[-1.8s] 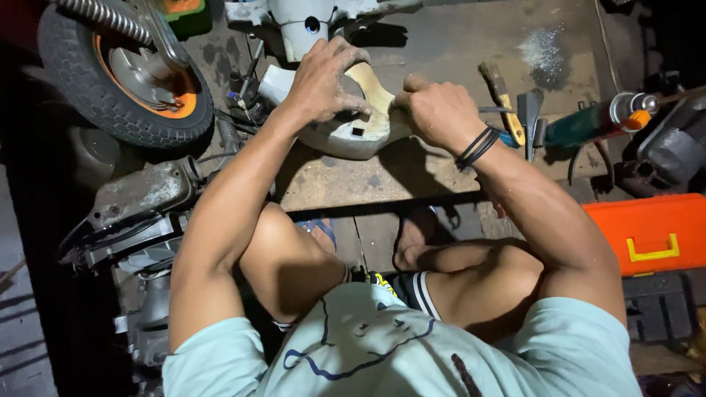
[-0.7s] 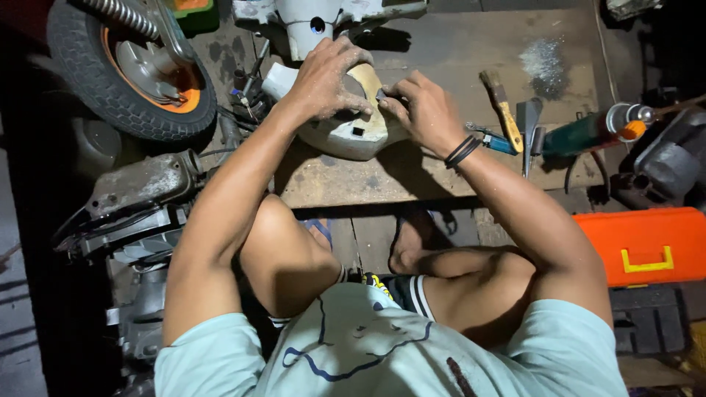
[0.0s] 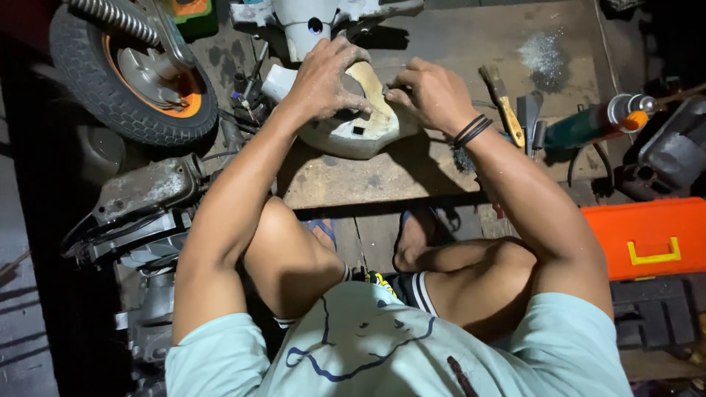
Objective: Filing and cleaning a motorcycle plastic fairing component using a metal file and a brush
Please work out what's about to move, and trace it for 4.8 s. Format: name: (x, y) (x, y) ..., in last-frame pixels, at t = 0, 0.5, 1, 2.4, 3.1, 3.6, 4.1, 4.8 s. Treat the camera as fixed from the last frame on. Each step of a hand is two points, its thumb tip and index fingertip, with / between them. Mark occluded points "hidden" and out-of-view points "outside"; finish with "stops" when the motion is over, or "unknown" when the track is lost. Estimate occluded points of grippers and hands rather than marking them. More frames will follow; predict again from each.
long dark metal file: (419, 115) (436, 115) (433, 120) (432, 122) (435, 119) stops
right hand: (387, 96)/(396, 87) (399, 114)/(401, 103) (417, 130)/(406, 115) (397, 127)/(400, 109) (396, 123)/(407, 113) (397, 121)/(401, 111) (393, 124)/(399, 112) (391, 116)/(400, 105)

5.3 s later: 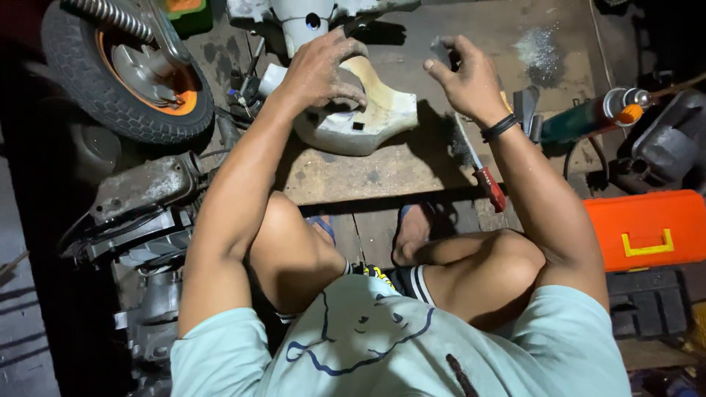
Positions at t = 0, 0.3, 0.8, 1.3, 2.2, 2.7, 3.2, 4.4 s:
white plastic fairing with yellowed patch: (347, 108) (346, 90) (349, 95) (343, 90) (353, 92) stops
long dark metal file: (455, 64) (458, 48) (452, 36) outside (470, 59) (470, 52) (477, 49) (477, 43)
left hand: (364, 105)/(357, 43) (372, 69)/(347, 32) (379, 66)/(359, 36) (368, 64)/(351, 33) (369, 82)/(349, 31) (370, 86)/(360, 37) (373, 76)/(361, 36) (373, 76)/(360, 36)
right hand: (427, 62)/(437, 46) (443, 41)/(442, 27) (434, 30)/(438, 27) outside (418, 68)/(432, 63) (413, 66)/(431, 59) (428, 65)/(436, 59) (425, 60)/(433, 50)

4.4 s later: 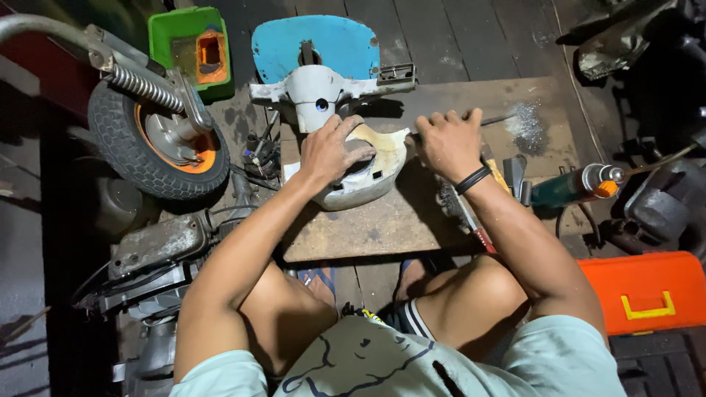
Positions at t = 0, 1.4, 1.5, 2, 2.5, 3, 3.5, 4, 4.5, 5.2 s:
long dark metal file: (463, 127) (452, 134) (462, 128) (453, 132) (441, 133) (453, 132) (456, 130) (444, 136) (454, 131) (453, 134)
right hand: (418, 138)/(425, 131) (404, 146)/(415, 138) (414, 142)/(426, 135) (405, 146)/(416, 138) (401, 146)/(403, 135) (404, 146)/(414, 136) (413, 148)/(421, 135) (398, 149)/(409, 139) (406, 145)/(416, 135) (407, 148)/(415, 137)

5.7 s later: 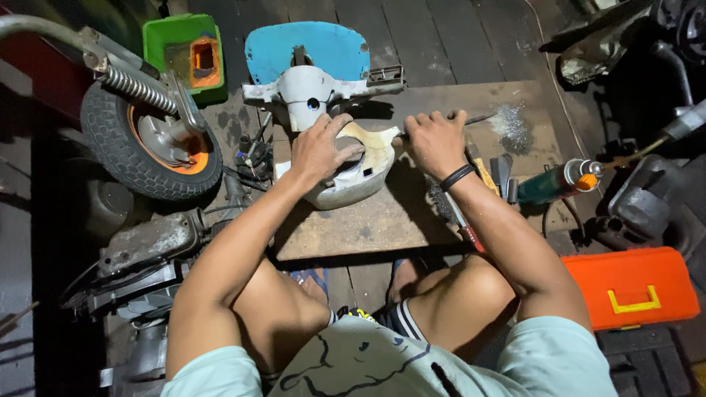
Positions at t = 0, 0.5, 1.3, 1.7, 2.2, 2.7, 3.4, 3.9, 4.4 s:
right hand: (408, 131)/(413, 130) (401, 143)/(408, 138) (399, 143)/(411, 136) (401, 148)/(406, 137) (399, 154)/(406, 141) (394, 157)/(400, 145) (405, 147)/(411, 141) (406, 151)/(407, 146) (409, 148)/(404, 145)

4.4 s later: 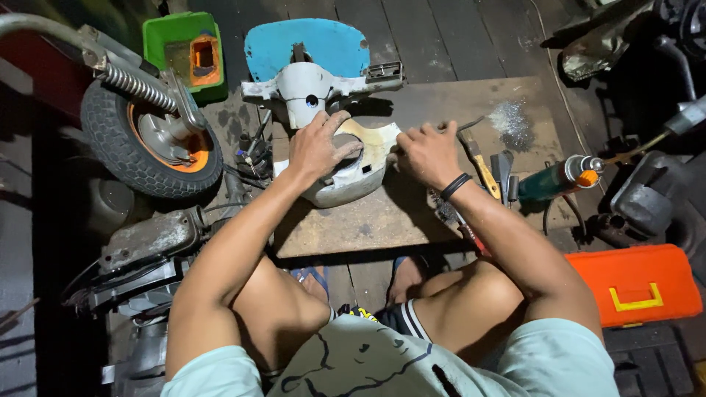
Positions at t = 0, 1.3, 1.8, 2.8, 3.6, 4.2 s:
left hand: (359, 147)/(347, 115) (361, 145)/(348, 114) (358, 145)/(347, 115) (357, 148)/(348, 115) (361, 145)/(347, 114) (373, 150)/(362, 130)
right hand: (408, 145)/(403, 142) (385, 161)/(394, 151) (388, 158)/(399, 148) (399, 150)/(402, 139) (394, 152)/(396, 146) (391, 146)/(401, 133)

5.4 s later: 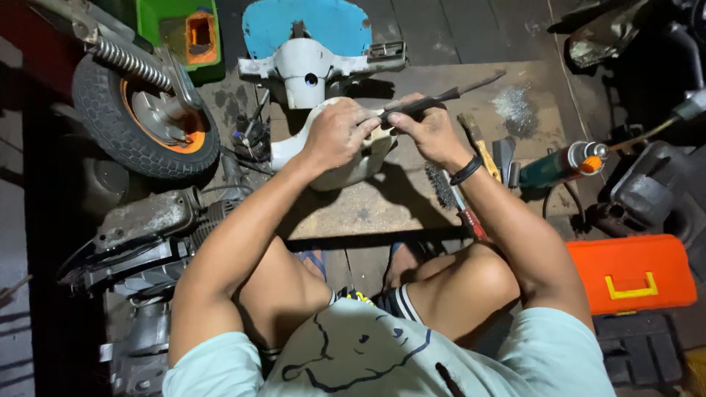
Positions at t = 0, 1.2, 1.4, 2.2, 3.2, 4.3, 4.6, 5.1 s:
left hand: (375, 122)/(373, 121) (358, 115)/(346, 89) stops
right hand: (386, 115)/(390, 109) (410, 114)/(415, 119) (406, 118)/(418, 123) (404, 118)/(408, 123) (399, 124)/(403, 127) (403, 123)/(409, 129) (404, 116)/(422, 130) (402, 117)/(411, 127)

